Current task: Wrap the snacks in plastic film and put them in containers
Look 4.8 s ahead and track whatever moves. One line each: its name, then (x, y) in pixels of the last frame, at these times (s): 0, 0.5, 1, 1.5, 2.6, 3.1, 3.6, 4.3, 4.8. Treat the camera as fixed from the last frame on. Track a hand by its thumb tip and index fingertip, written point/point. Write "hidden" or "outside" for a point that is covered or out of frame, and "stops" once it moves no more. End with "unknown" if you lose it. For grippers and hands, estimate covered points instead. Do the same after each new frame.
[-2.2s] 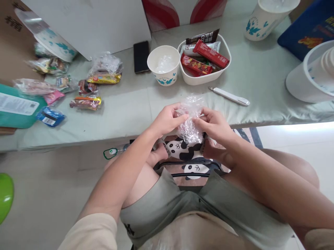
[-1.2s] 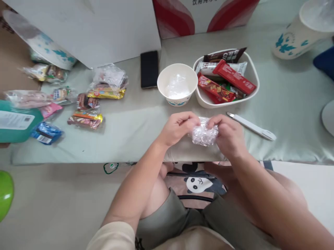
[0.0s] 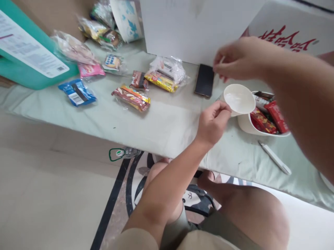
white spicy-strip snack packets: (170, 68) (169, 67) (218, 48) (239, 61) (227, 138) (228, 138) (229, 137) (230, 135) (221, 117)
clear plastic film sheet: (170, 67) (169, 65) (215, 37) (240, 50) (229, 140) (231, 139) (232, 138) (232, 137) (222, 117)
film-wrapped yellow and brown snack bars: (161, 82) (161, 82) (191, 99) (191, 93) (180, 82) stops
white utility knife: (275, 158) (275, 158) (275, 158) (275, 158) (275, 158) (275, 158) (279, 159) (259, 155) (259, 164)
left hand: (230, 110)/(228, 117) (206, 102)/(203, 112) (187, 96)/(188, 109) (192, 96)/(192, 100) (234, 124)/(228, 123) (233, 146)/(239, 129) unknown
right hand: (214, 70)/(212, 74) (172, 78)/(177, 74) (205, 76)/(209, 67) (232, 78)/(226, 76) (234, 159)/(238, 149) (251, 153)/(253, 151) (276, 163)/(275, 162) (260, 157)/(255, 160) (266, 176)/(257, 164)

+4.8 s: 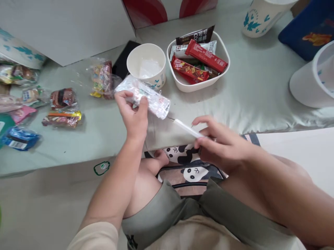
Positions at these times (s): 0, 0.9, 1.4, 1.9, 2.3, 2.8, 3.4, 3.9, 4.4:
white spicy-strip snack packets: (145, 97) (188, 117) (185, 122) (185, 122) (185, 122) (185, 122) (181, 121) (184, 125) (217, 97)
clear plastic film sheet: (145, 97) (186, 117) (184, 120) (176, 121) (178, 137) (178, 133) (181, 134) (171, 128) (182, 123)
white utility knife: (189, 130) (238, 103) stops
left hand: (144, 97)/(134, 96) (162, 113)/(160, 114) (151, 113)/(148, 105) (159, 127)/(161, 124) (163, 136)/(164, 139) (146, 139)/(136, 146) (169, 131)/(176, 121) (149, 111)/(161, 98) (146, 111)/(160, 97)
right hand: (196, 140)/(191, 130) (211, 121)/(211, 123) (220, 119)/(220, 106) (206, 134)/(207, 137) (192, 162)/(196, 163) (209, 132)/(210, 118) (188, 134)/(181, 125) (196, 137)/(184, 119) (224, 117)/(222, 95)

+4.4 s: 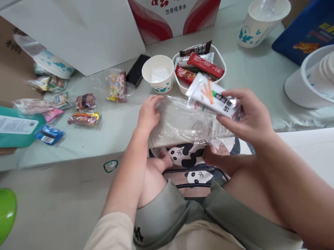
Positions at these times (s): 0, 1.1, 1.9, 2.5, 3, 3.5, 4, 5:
white spicy-strip snack packets: (214, 98) hidden (202, 72) stops
clear plastic film sheet: (185, 123) (188, 124) (180, 121) (182, 120) (182, 122) (182, 125) (175, 122) (189, 120)
left hand: (153, 112)/(165, 100) (158, 111)/(169, 101) (149, 111)/(158, 100) (145, 106)/(147, 96) (145, 106)/(146, 96) (147, 106)/(148, 95) (143, 104)/(141, 96) (191, 145)/(189, 133)

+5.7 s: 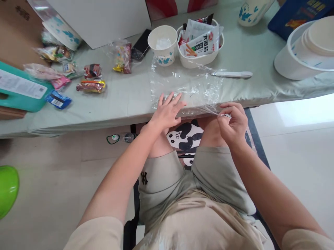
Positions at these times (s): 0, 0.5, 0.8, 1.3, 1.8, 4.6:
clear plastic film sheet: (187, 90) (191, 90) (192, 91) (190, 89) (191, 90) (199, 111)
left hand: (179, 117)/(184, 106) (160, 106)/(165, 107) (158, 86)/(159, 90) (161, 77)/(160, 85) (161, 76)/(157, 79) (186, 114)/(183, 119)
right hand: (220, 117)/(219, 118) (237, 102)/(237, 103) (235, 75)/(238, 75) (225, 84)/(227, 74) (227, 81)/(234, 72) (206, 121)/(212, 127)

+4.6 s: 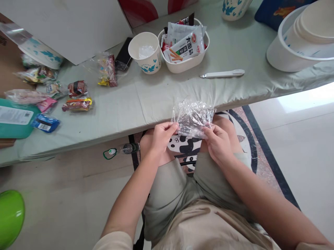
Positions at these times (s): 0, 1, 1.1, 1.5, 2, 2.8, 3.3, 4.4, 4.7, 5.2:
clear plastic film sheet: (193, 119) (190, 144) (187, 145) (188, 151) (191, 129) (147, 34) hidden hidden hidden (143, 55)
film-wrapped yellow and brown snack bars: (107, 71) (107, 71) (107, 71) (107, 71) (107, 71) (107, 71) (107, 71) (104, 77) (91, 75) (144, 107)
left hand: (179, 124)/(177, 129) (172, 134)/(175, 139) (168, 133)/(173, 141) (178, 143)/(182, 127) (188, 125)/(187, 124) (142, 84)/(138, 78) (132, 88)/(131, 88) (110, 97)/(110, 98) (99, 104)/(95, 104) (149, 111)/(141, 87)
right hand: (202, 128)/(209, 133) (202, 133)/(200, 139) (206, 133)/(200, 144) (187, 148)/(194, 147) (194, 125)/(191, 124) (152, 49)/(148, 48) (140, 61)/(142, 66) (105, 77)/(108, 73) (95, 77)/(97, 75) (150, 111)/(147, 106)

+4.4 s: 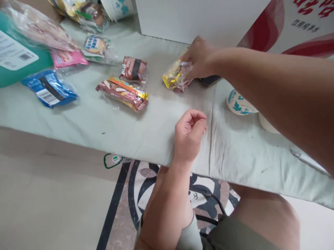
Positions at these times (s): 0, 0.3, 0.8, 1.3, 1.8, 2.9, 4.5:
film-wrapped yellow and brown snack bars: (178, 74) (180, 68) (246, 165) (266, 161) (263, 161) (268, 160) (270, 152)
white utility knife: (311, 162) (311, 162) (311, 162) (311, 162) (304, 156) outside (306, 184)
left hand: (205, 121)/(202, 121) (179, 119)/(175, 117) (251, 176)/(276, 148) (271, 164)/(270, 156) (270, 158)/(271, 137) (272, 155)/(268, 157) (282, 148)/(255, 143)
right hand: (185, 76)/(188, 72) (188, 76)/(189, 74) (253, 175)/(260, 172) (275, 160)/(279, 160) (312, 163)/(310, 155) outside/(324, 172) (287, 181)/(294, 176)

